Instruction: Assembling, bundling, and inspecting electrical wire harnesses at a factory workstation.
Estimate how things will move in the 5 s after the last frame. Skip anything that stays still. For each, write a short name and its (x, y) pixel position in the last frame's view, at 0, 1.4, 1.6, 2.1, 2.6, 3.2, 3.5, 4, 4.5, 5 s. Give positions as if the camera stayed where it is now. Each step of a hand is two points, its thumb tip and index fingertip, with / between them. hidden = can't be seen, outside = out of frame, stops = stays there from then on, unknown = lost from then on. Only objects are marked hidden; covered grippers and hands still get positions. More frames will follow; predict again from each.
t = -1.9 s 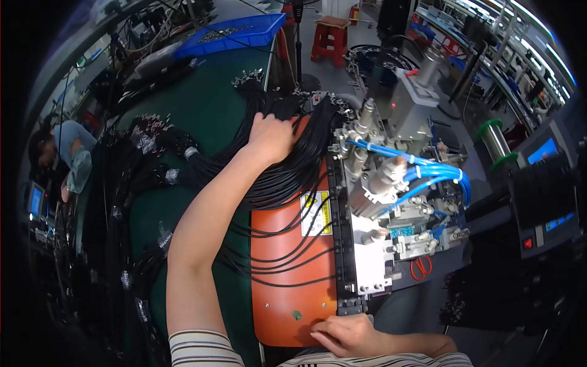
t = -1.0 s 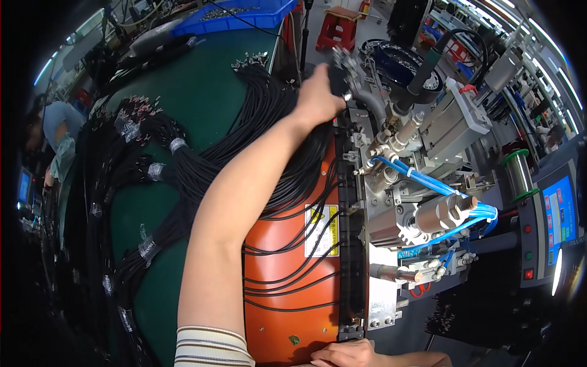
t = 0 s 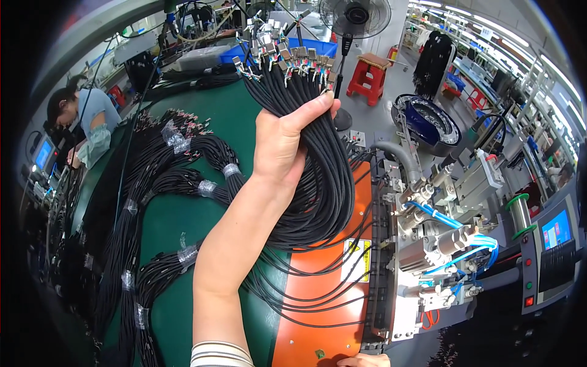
black cable bundle with metal connectors: (328, 174) (330, 231) (327, 260) (337, 248) (342, 260) (339, 252) (340, 252) (341, 260) (346, 238) (339, 207)
left hand: (330, 97)/(319, 85) (357, 171)/(346, 145) (368, 197)/(357, 163) (378, 212)/(374, 178) (385, 220)/(377, 189) (385, 226)/(381, 181) (385, 221)/(381, 177) (389, 220)/(385, 183) (390, 220)/(389, 184) (370, 152)/(364, 131)
right hand: outside/(340, 364) (402, 237)/(413, 213) (383, 181)/(400, 170) (439, 116)/(429, 86) (439, 92)/(419, 96) (411, 123)/(434, 86) (381, 127)/(393, 97) (349, 111)/(344, 89) (405, 288)/(419, 289) (312, 361)/(310, 354)

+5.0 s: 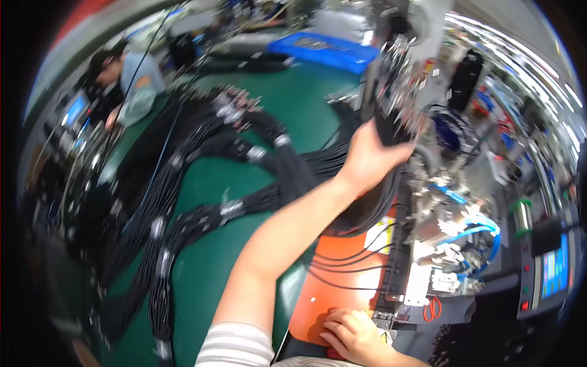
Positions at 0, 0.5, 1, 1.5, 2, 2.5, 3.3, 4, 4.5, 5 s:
black cable bundle with metal connectors: (378, 188) (351, 164) (352, 158) stops
black cable bundle with stripped colored ends: hidden (119, 206) (119, 206) (122, 204) (114, 211) (103, 229) (106, 274) (110, 356) (63, 311) (161, 256)
left hand: (409, 147)/(405, 128) (342, 128)/(324, 120) (93, 268)/(95, 269) (93, 238)/(92, 247) (84, 239)/(82, 237) (79, 257)/(82, 259) (73, 285)/(84, 276) unknown
right hand: (327, 334)/(328, 325) (340, 329)/(338, 321) (349, 312)/(345, 311) (357, 305)/(355, 305) (355, 307)/(353, 307) (350, 308)/(350, 308) (347, 309)/(348, 308) (322, 322)/(326, 310) (96, 349)/(85, 312) outside

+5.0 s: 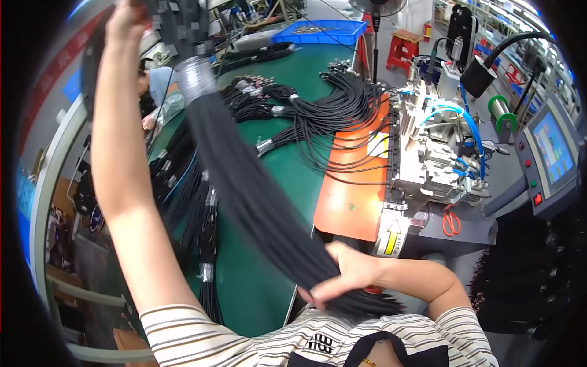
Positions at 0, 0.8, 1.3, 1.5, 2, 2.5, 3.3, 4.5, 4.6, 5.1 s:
black cable bundle with stripped colored ends: (220, 138) (321, 141) (323, 146) (323, 147) (324, 139) (320, 137) (325, 138) stops
left hand: outside (320, 98)/(298, 97) (317, 101)/(299, 95) (319, 102)/(299, 95) (324, 233)/(329, 229) (380, 209)/(389, 199) (384, 218)/(397, 207) (379, 233)/(393, 220) stops
right hand: (312, 305)/(294, 286) (314, 134)/(316, 143) (339, 166)/(338, 171) (361, 200)/(356, 204) (396, 226)/(382, 224) (427, 219)/(401, 220) (401, 211)/(402, 206) (410, 216)/(405, 213) (410, 217)/(405, 215) (404, 220)/(404, 220)

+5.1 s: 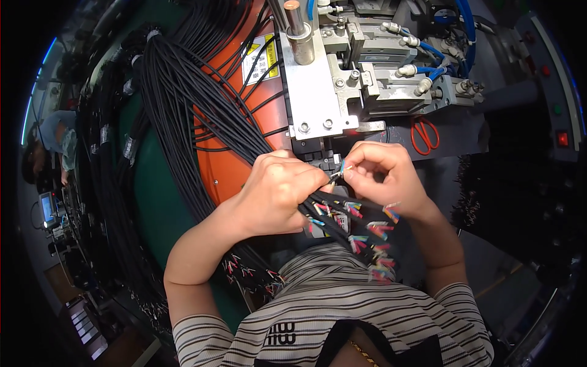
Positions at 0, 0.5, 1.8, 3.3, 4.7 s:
black cable bundle with stripped colored ends: (185, 94) (184, 92) (185, 94) (172, 100) (172, 100)
left hand: (315, 206)/(319, 190) (315, 198)/(323, 180) (321, 187)/(334, 161) (293, 183)/(295, 154) (299, 208)/(311, 178)
right hand: (343, 178)/(344, 175) (346, 172)/(350, 166) (348, 164)/(352, 162) (577, 149)/(572, 129) (321, 183)/(319, 172)

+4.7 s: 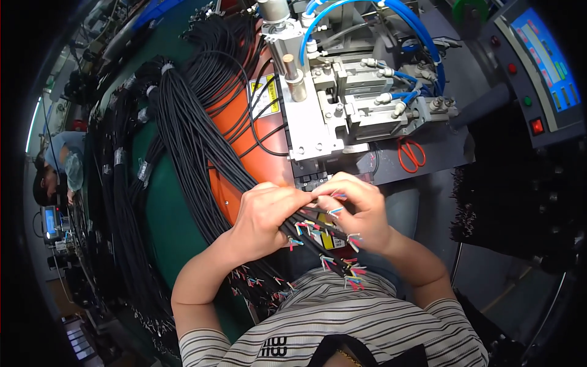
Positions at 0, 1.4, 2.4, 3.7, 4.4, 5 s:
left hand: (300, 224)/(309, 196) (316, 203)/(315, 189) (312, 208)/(316, 181) (314, 209)/(318, 190) (321, 206)/(316, 198) (314, 210)/(311, 196)
right hand: (318, 200)/(316, 190) (339, 187)/(332, 186) (335, 190)/(327, 186) (328, 183)/(330, 178) (328, 190)/(329, 191) (360, 164)/(354, 163)

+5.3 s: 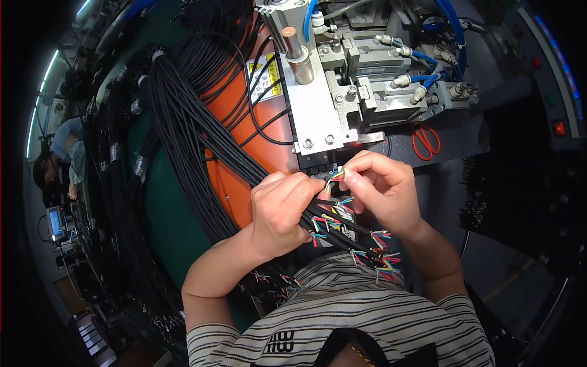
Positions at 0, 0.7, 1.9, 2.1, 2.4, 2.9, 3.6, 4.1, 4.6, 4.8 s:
left hand: (327, 200)/(322, 188) (320, 205)/(326, 180) (314, 215)/(336, 173) (314, 219)/(338, 174) (310, 222)/(336, 174) (308, 227)/(333, 174) (310, 221)/(334, 172) (310, 220)/(336, 174) (322, 226)/(340, 172) (307, 213)/(331, 175)
right hand: (344, 179)/(341, 175) (343, 181)/(350, 177) (348, 179)/(350, 172) (348, 181)/(350, 172) (349, 182)/(351, 174) (347, 178)/(349, 173) (347, 176)/(350, 172) (350, 186)/(352, 176) (346, 172)/(350, 166) (350, 172)/(352, 167)

